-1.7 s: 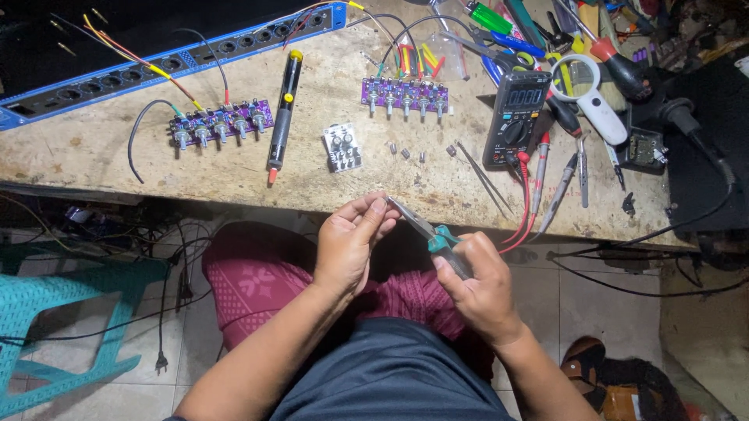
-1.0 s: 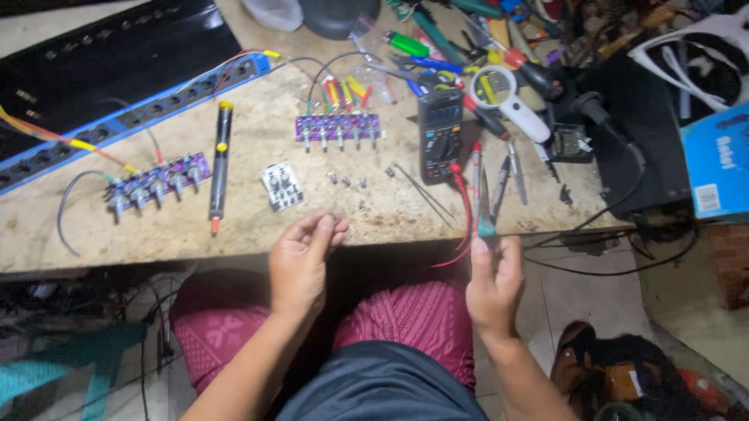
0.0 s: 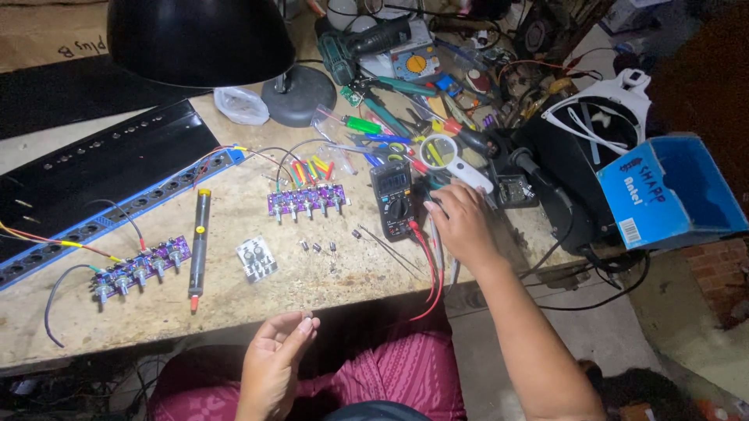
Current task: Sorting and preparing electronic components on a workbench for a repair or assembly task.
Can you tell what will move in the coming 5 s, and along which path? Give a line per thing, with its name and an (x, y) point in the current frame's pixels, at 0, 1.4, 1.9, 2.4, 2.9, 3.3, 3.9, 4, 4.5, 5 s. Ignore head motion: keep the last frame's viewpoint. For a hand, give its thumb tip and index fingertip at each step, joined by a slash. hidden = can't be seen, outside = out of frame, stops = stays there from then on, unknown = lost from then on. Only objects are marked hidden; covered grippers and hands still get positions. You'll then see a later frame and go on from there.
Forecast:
green-handled needle-nose pliers: (437, 181) (436, 197) (436, 197) (436, 197) (436, 197) (436, 197) hidden hidden hidden hidden
scissors with black and yellow-green handles: hidden hidden (401, 118) (452, 136) (447, 170) (437, 184) (435, 198) stops
silver craft knife with blue end: hidden hidden hidden hidden hidden hidden hidden (422, 175) (452, 149) (349, 286)
right hand: (432, 206)/(433, 193) (377, 151)/(387, 145) (398, 134)/(404, 133) (443, 146)/(450, 137) (442, 178)/(445, 169) (429, 209)/(439, 176) (421, 177)/(413, 175) (416, 172)/(410, 171) (467, 183)/(454, 173) (363, 297)/(356, 285)

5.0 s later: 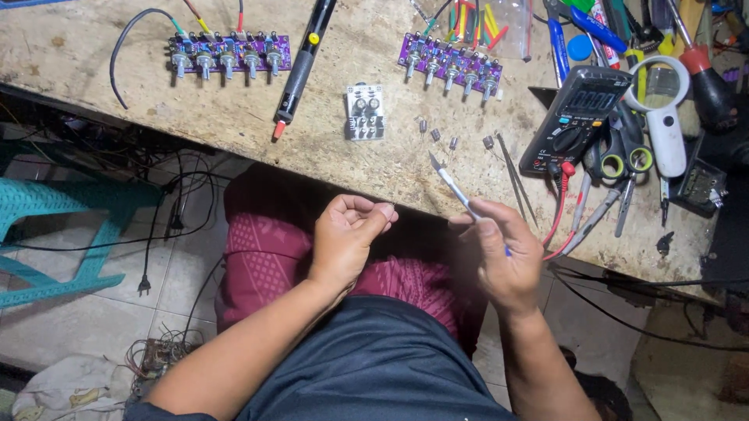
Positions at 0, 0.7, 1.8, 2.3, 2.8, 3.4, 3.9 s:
small capacitor: (393, 208) (358, 196) (351, 192) (353, 191) (358, 193) stops
silver craft knife with blue end: (466, 202) (449, 214) (429, 185) (401, 187) (375, 192) (368, 190) (365, 191)
left hand: (392, 209)/(374, 205) (357, 201)/(337, 199) (351, 195)/(332, 198) (353, 194)/(334, 196) (359, 194)/(338, 197) stops
right hand: (479, 225)/(473, 205) (455, 216)/(452, 205) (436, 199)/(428, 180) (421, 195)/(402, 180) (384, 198)/(376, 191) (381, 195)/(374, 192) (379, 196)/(371, 192)

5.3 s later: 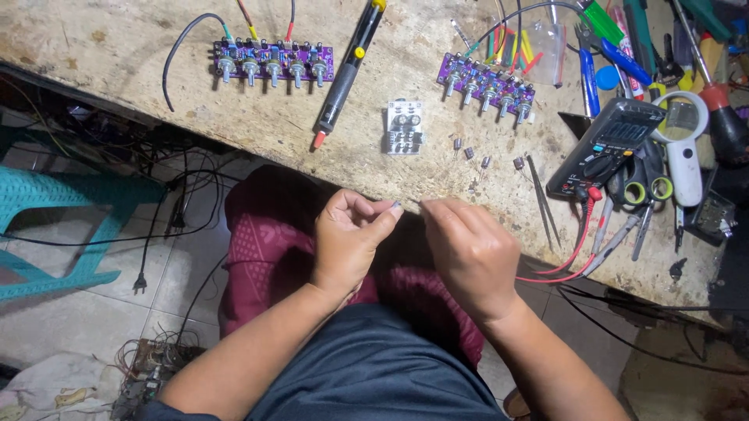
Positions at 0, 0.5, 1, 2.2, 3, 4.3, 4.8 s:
small capacitor: (397, 205) (401, 201) (405, 201) (408, 201) (413, 205) stops
silver craft knife with blue end: (420, 206) (420, 207) (423, 207) (431, 209) (436, 212) (438, 212) (449, 210)
left hand: (400, 211)/(374, 213) (399, 208)/(376, 210) (405, 208)/(389, 204) (406, 205)/(400, 201) (411, 209)/(388, 203) (413, 214)/(389, 209) (415, 216)/(392, 212)
right hand: (432, 212)/(425, 205) (434, 215)/(426, 208) (434, 217)/(427, 210) (439, 222)/(433, 211) (445, 226)/(441, 212) (449, 224)/(443, 212) (454, 225)/(450, 212)

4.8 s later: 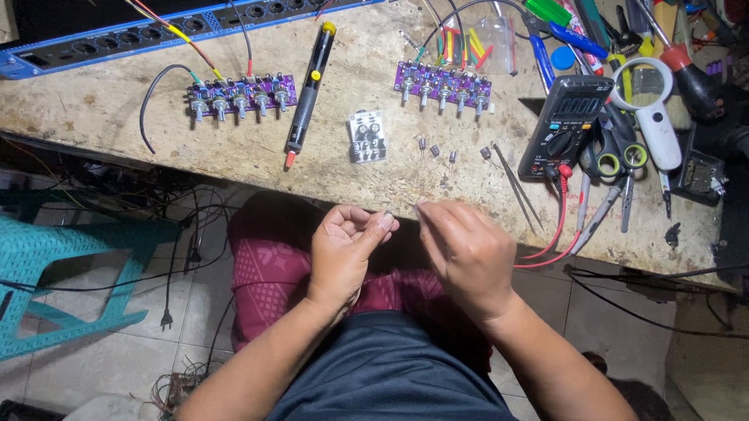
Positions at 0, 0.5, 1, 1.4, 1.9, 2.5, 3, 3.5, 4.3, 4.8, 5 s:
silver craft knife with blue end: (417, 207) (412, 212) (416, 208) (410, 216) (426, 202) (414, 218) (436, 205) (411, 218) (420, 219) (412, 220) (430, 211)
right hand: (423, 221)/(417, 209) (420, 223)/(414, 213) (421, 224)/(417, 216) (417, 230)/(413, 219) (429, 216)/(426, 206) (422, 233)/(417, 224) (441, 219)/(437, 208) (419, 232)/(413, 221) (428, 231)/(424, 217) (422, 233)/(416, 222) (436, 223)/(430, 211)

